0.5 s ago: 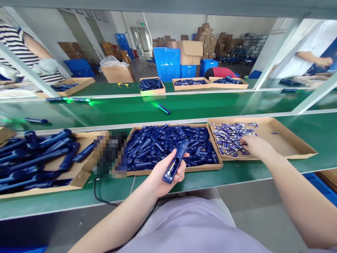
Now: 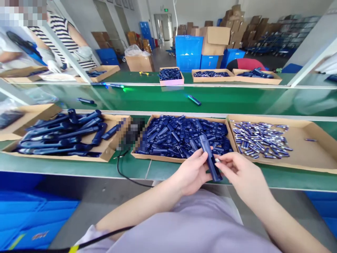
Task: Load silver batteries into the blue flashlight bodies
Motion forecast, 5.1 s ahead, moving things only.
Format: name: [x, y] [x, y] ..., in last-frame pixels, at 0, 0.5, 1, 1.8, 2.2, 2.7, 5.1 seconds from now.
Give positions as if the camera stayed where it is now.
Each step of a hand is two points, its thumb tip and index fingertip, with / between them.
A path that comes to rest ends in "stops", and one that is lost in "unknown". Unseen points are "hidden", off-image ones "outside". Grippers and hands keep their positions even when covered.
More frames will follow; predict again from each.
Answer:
blue flashlight body: [210, 157] [195, 152] [205, 160] [180, 154] [177, 153] [184, 151] [248, 98]
left hand: [208, 152]/[213, 150] [193, 147]/[202, 148] [200, 152]/[206, 157] [181, 153]/[183, 154] [177, 156]/[179, 154] [178, 151]/[184, 151] unknown
right hand: [221, 162]/[220, 160] [262, 143]/[260, 138] [261, 143]/[261, 140] [203, 145]/[203, 147] [192, 144]/[193, 143] [195, 142]/[197, 138] [261, 146]/[263, 148]

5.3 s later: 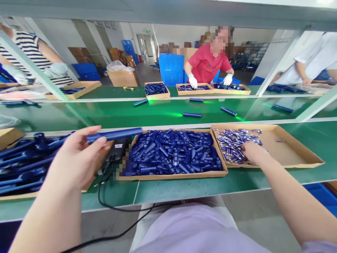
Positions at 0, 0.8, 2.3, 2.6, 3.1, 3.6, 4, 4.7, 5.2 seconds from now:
blue flashlight body: [113, 134] [184, 171] [200, 180] [204, 184] [206, 184] [206, 184] [201, 179] [172, 174] [170, 177]
silver battery: hidden [199, 178] [195, 185] hidden hidden hidden hidden hidden hidden
silver battery: hidden hidden [235, 156] [203, 189] hidden hidden hidden hidden hidden
silver battery: hidden hidden hidden hidden [245, 156] [244, 162] [206, 185] hidden hidden
left hand: [109, 140]/[105, 130] [181, 154]/[190, 156] [202, 167]/[208, 175] [207, 171]/[208, 177] [207, 171]/[212, 183] [208, 172]/[213, 184] [204, 165]/[207, 176] [180, 172]/[184, 171] [175, 173]/[181, 170]
right hand: [241, 150]/[244, 151] [203, 179]/[200, 175] [235, 161]/[234, 160] [210, 191]/[202, 187] [246, 156]/[248, 158] [247, 166]/[242, 159] [207, 184]/[207, 180] [200, 155]/[198, 154] [203, 158]/[200, 159]

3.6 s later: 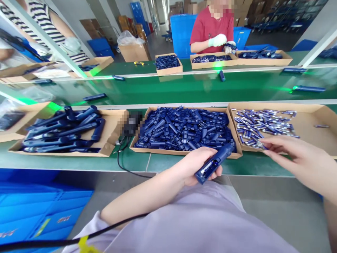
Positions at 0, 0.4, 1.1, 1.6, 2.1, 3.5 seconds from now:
blue flashlight body: [214, 163] [211, 157] [182, 149] [183, 151] [190, 152] [194, 145]
silver battery: [263, 146] [213, 164] hidden hidden hidden hidden
blue battery cover: hidden hidden hidden hidden [217, 137] [188, 160]
left hand: [217, 152]/[221, 164] [213, 144]/[216, 156] [186, 149]/[191, 148] [181, 149]/[187, 147] [187, 156]/[194, 150] [186, 144]/[197, 143]
right hand: [266, 151]/[260, 143] [215, 164]/[215, 159] [210, 134]/[208, 134] [213, 138]/[209, 139] [215, 140]/[210, 129] [195, 155]/[189, 151]

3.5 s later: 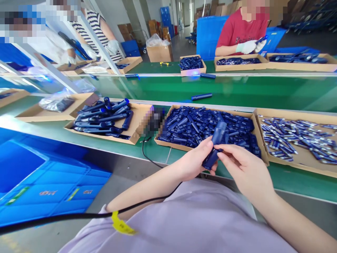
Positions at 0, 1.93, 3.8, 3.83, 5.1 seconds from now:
blue flashlight body: [215, 145] [231, 106] stops
left hand: [214, 141]/[222, 142] [118, 169]/[122, 177] [170, 184]/[169, 178] [170, 183]/[170, 177] unknown

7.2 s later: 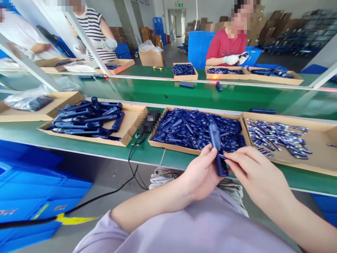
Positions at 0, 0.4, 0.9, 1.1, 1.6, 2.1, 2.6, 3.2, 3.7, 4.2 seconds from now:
blue flashlight body: [217, 150] [206, 140] [216, 153] [220, 158] [230, 158] [234, 154] [226, 152] [229, 152] [198, 151] [186, 154]
silver battery: [223, 157] [218, 158] [212, 160] [216, 164] [227, 165] hidden hidden hidden hidden hidden
left hand: [217, 149]/[220, 147] [208, 143]/[210, 143] [213, 148]/[225, 155] [218, 151]/[229, 161] [229, 154]/[238, 161] [239, 156]/[236, 157] [222, 150]/[233, 155] [230, 154]/[235, 153] [204, 148]/[207, 151] [190, 154]/[191, 155]
right hand: [230, 161]/[224, 158] [217, 167]/[212, 158] [271, 146]/[265, 148] [270, 151]/[266, 152] [271, 146]/[270, 149] [245, 162]/[239, 168] [269, 150]/[265, 150] [238, 157]/[231, 155] [226, 158]/[215, 154] [205, 147]/[206, 146]

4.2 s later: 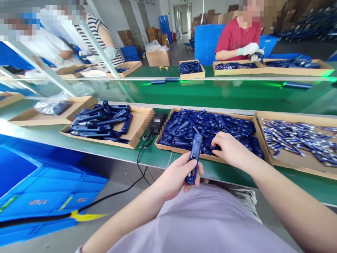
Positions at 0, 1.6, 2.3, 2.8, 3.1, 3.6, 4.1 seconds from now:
blue flashlight body: [194, 159] [212, 154] [212, 160] [238, 112] [244, 101] stops
blue flashlight body: [127, 124] [127, 124] [127, 124] [127, 124] [126, 122] [134, 96] [212, 161]
blue battery cover: [215, 148] [217, 169] [205, 173] hidden hidden hidden hidden
left hand: [198, 160]/[199, 160] [210, 160]/[219, 154] [211, 160]/[216, 168] [146, 131]/[148, 131] [126, 127]/[125, 127] [126, 95]/[130, 88] [213, 141]/[226, 146]
right hand: [214, 150]/[215, 149] [222, 166]/[218, 160] [226, 155]/[227, 134] unknown

